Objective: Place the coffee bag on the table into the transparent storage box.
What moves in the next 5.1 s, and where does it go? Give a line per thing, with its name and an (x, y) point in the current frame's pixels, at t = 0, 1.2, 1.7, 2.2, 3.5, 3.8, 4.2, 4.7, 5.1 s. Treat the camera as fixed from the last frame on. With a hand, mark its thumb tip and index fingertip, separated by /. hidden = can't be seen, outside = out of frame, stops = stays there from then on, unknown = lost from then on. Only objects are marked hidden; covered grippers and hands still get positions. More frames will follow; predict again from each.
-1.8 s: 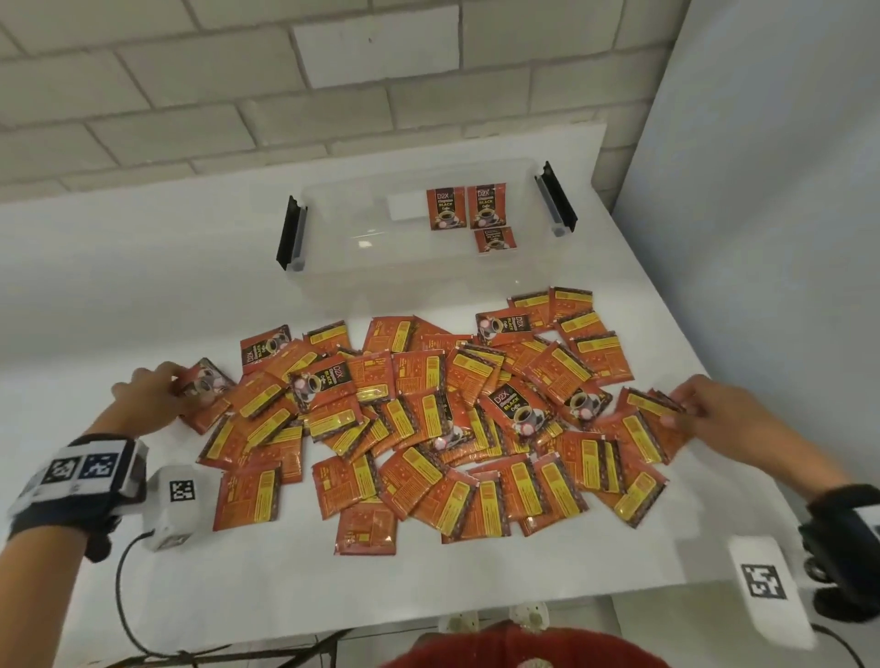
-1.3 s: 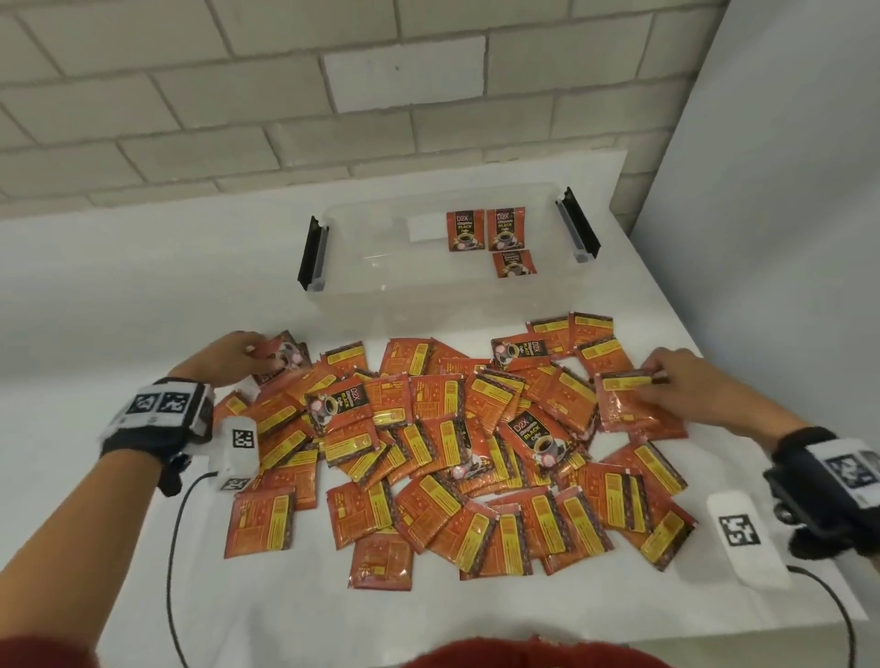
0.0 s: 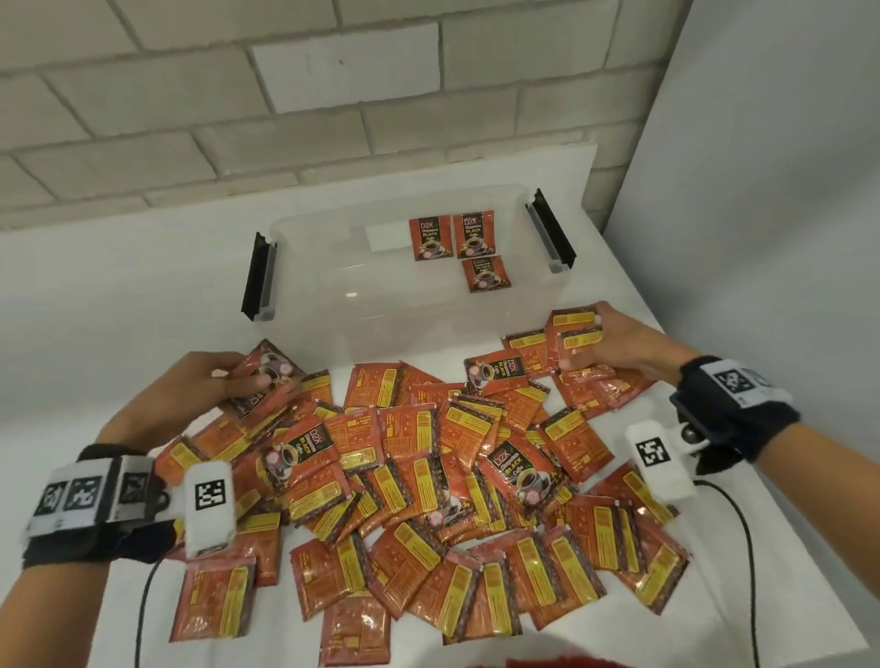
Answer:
bunch of orange coffee sachets: (264, 381) (173, 439) (307, 440) (335, 366) (401, 287) (401, 287) (401, 287) hidden hidden
bunch of orange coffee sachets: (584, 355) (598, 467) (547, 396) (535, 355) (443, 275) stops
bunch of orange coffee sachets: hidden hidden hidden hidden hidden hidden (215, 583) (199, 557) (215, 543)
bunch of orange coffee sachets: hidden hidden hidden hidden (678, 545) (678, 545) (690, 551) (654, 560) (654, 542)
left hand: (273, 377)/(273, 375) (172, 435)/(174, 437) (323, 448)/(312, 422) (339, 370)/(335, 343) (410, 282)/(417, 252) (365, 413)/(372, 389) (233, 594)/(193, 524) (235, 554)/(213, 550) (230, 526)/(216, 519)
right hand: (557, 367)/(574, 323) (576, 506)/(563, 453) (529, 432)/(519, 391) (524, 383)/(512, 344) (475, 286)/(470, 275) (578, 453)/(573, 410) (690, 602)/(683, 522) (632, 595)/(625, 515) (642, 569)/(632, 515)

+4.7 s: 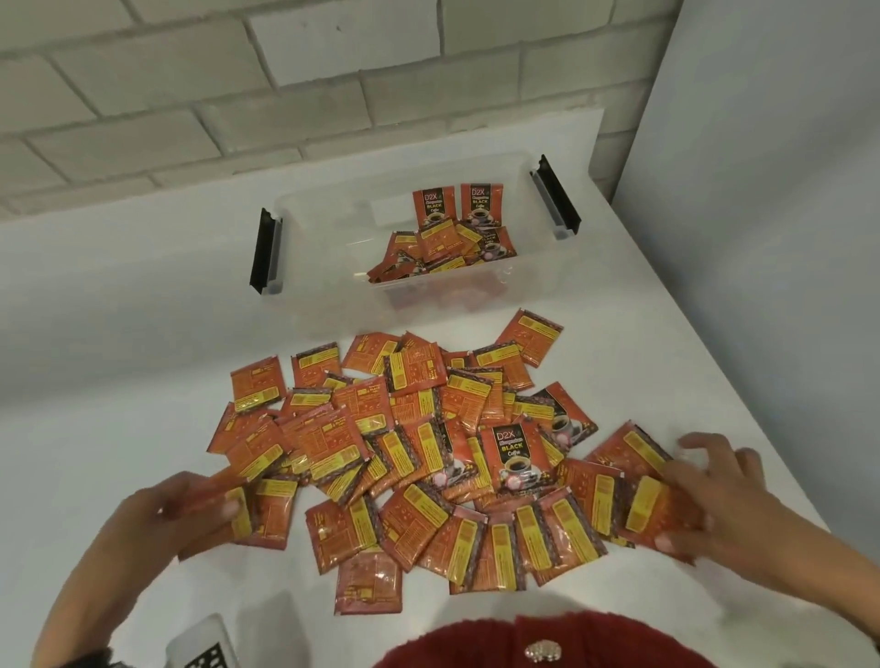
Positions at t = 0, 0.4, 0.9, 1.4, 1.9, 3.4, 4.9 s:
bunch of orange coffee sachets: (220, 515) (235, 505) (258, 440) (250, 426) (274, 393) (366, 433) (402, 259)
bunch of orange coffee sachets: (657, 512) (658, 496) (623, 473) (615, 416) (577, 404) (424, 359) (455, 239)
left hand: (253, 513)/(233, 509) (248, 489)/(234, 483) (273, 435)/(263, 435) (264, 413)/(259, 416) (293, 387)/(282, 370) (375, 435)/(362, 403) (410, 256)/(410, 246)
right hand: (637, 548)/(631, 474) (647, 525)/(637, 474) (618, 501)/(604, 470) (608, 472)/(620, 429) (570, 436)/(566, 413) (421, 398)/(428, 377) (452, 255)/(458, 228)

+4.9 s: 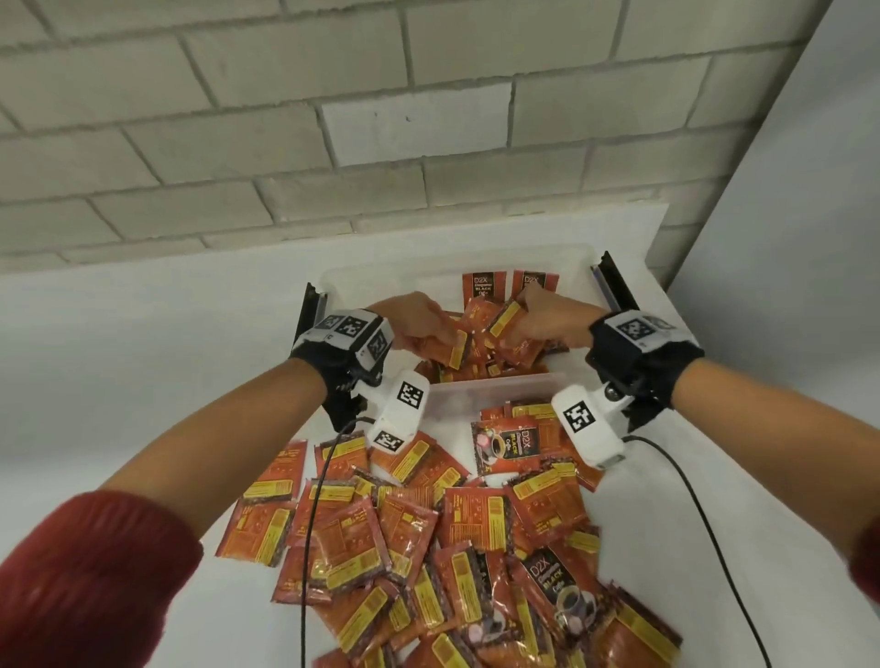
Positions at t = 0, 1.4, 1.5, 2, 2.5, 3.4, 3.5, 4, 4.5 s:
bunch of orange coffee sachets: hidden (287, 482) (287, 482) (282, 519) (251, 466) (295, 476) (281, 489) (314, 589) (346, 600)
bunch of orange coffee sachets: (516, 441) (527, 427) (548, 422) (585, 449) (620, 436) (657, 545) (672, 609) (683, 653) (639, 597)
left hand: (456, 346)/(457, 335) (306, 489)/(270, 457) (309, 483)/(287, 467) (278, 526)/(261, 541) (245, 480)/(251, 469) (287, 463)/(279, 429) (261, 477)/(245, 420) (303, 567)/(320, 561) (345, 571)/(349, 560)
right hand: (502, 349)/(509, 318) (516, 445)/(545, 393) (542, 444)/(561, 392) (550, 481)/(588, 440) (607, 449)/(596, 442) (679, 609)/(640, 495) outside/(638, 554) outside/(673, 635) (631, 637)/(603, 605)

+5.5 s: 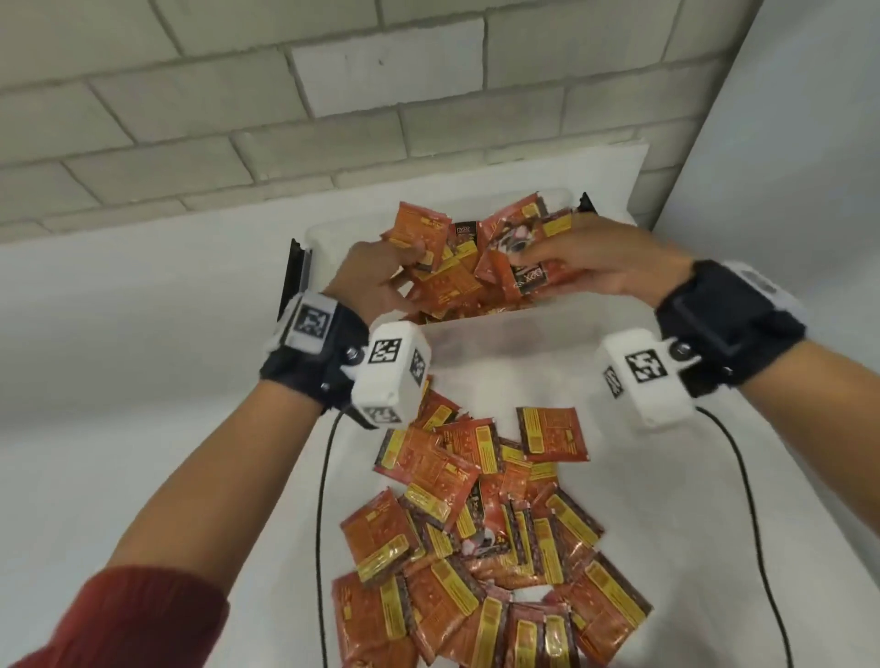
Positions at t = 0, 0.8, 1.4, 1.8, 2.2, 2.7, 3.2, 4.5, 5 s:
bunch of orange coffee sachets: (433, 259) (437, 287) stops
bunch of orange coffee sachets: (525, 248) (507, 277) stops
bunch of orange coffee sachets: hidden (403, 399) (416, 390) (398, 384) (419, 425) (371, 498) (383, 541) (379, 593) (375, 500)
bunch of orange coffee sachets: (553, 432) (553, 432) (535, 425) (476, 435) (543, 416) (582, 533) (638, 540) (625, 658) (589, 462)
left hand: (431, 246)/(425, 243) (430, 321)/(425, 274) (427, 389)/(373, 376) (405, 386)/(403, 388) (420, 439)/(405, 437) (387, 513)/(367, 500) (396, 552)/(387, 534) (388, 581)/(375, 567) (379, 510)/(352, 451)
right hand: (506, 266)/(503, 248) (551, 340)/(548, 333) (525, 441)/(546, 418) (468, 446)/(476, 413) (540, 421)/(538, 405) (564, 557)/(563, 503) (615, 557)/(610, 535) outside (576, 495)/(550, 397)

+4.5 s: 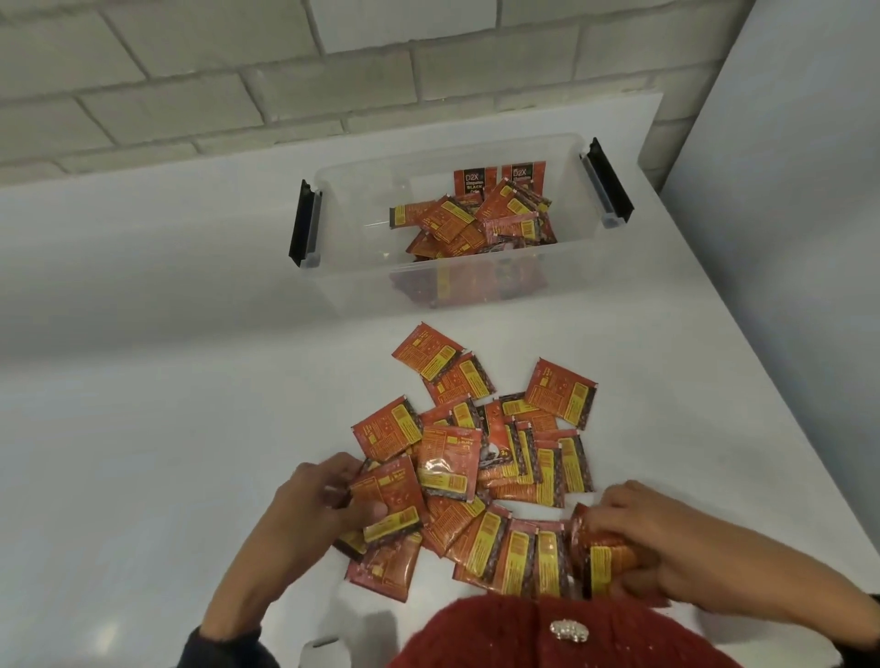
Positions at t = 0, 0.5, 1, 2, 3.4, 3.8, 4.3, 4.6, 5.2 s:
bunch of orange coffee sachets: (384, 504) (380, 428) (387, 431) (385, 557) (446, 216) stops
bunch of orange coffee sachets: (608, 558) (585, 398) (561, 365) (515, 424) (500, 203) stops
bunch of orange coffee sachets: hidden hidden hidden hidden (430, 345) (438, 354) (407, 340) (431, 452) (451, 459)
bunch of orange coffee sachets: hidden hidden hidden hidden (462, 373) (462, 373) (454, 382) (462, 378) (496, 356)
left hand: (392, 491)/(380, 480) (385, 431)/(360, 383) (393, 431)/(368, 414) (390, 555)/(397, 514) (441, 221)/(440, 176) (440, 346)/(442, 310) (419, 339)/(402, 315) (449, 445)/(431, 430) (469, 454)/(459, 424)
right hand: (598, 585)/(572, 570) (571, 423)/(551, 337) (550, 390)/(552, 352) (497, 446)/(482, 407) (516, 233)/(510, 206) (475, 383)/(467, 337) (468, 401)/(446, 356) (478, 384)/(476, 367) (483, 373)/(486, 341)

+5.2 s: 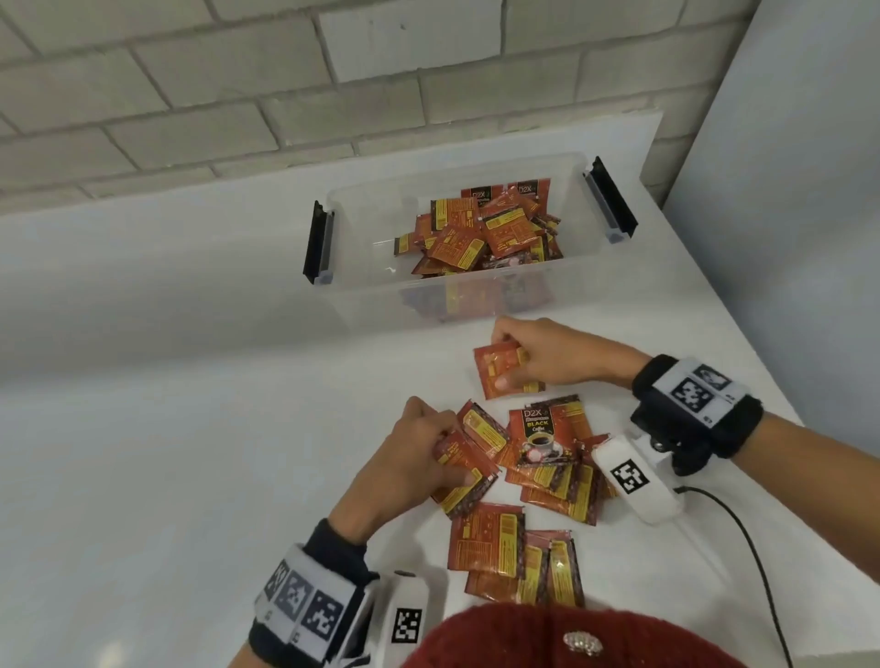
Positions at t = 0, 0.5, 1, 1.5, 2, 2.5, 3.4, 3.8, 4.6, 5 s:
bunch of orange coffee sachets: (463, 472) (468, 535) (473, 502) (556, 472) (550, 467) (506, 223) (457, 231) (448, 231) stops
bunch of orange coffee sachets: (506, 369) (542, 461) (553, 399) (658, 481) (624, 452) (613, 204) (534, 215) (532, 208) (532, 208) hidden
small stack of orange coffee sachets: (536, 570) (536, 570) (536, 570) (536, 570) (536, 570) (536, 570) (536, 570) (528, 577) (527, 258) (505, 213)
left hand: (481, 467)/(470, 438) (480, 546)/(502, 449) (482, 519)/(477, 477) (572, 477)/(568, 445) (566, 467)/(562, 436) (513, 215)/(513, 200) (473, 240)/(459, 184) (509, 563)/(534, 507) (350, 218)/(320, 197) (363, 258)/(323, 213)
right hand: (493, 386)/(496, 355) (531, 501)/(521, 411) (540, 427)/(542, 375) (638, 521)/(619, 434) (590, 498)/(591, 437) (575, 244)/(572, 193) (539, 230)/(546, 176) (543, 559)/(534, 518) (539, 265)/(537, 270) (522, 211)/(529, 216)

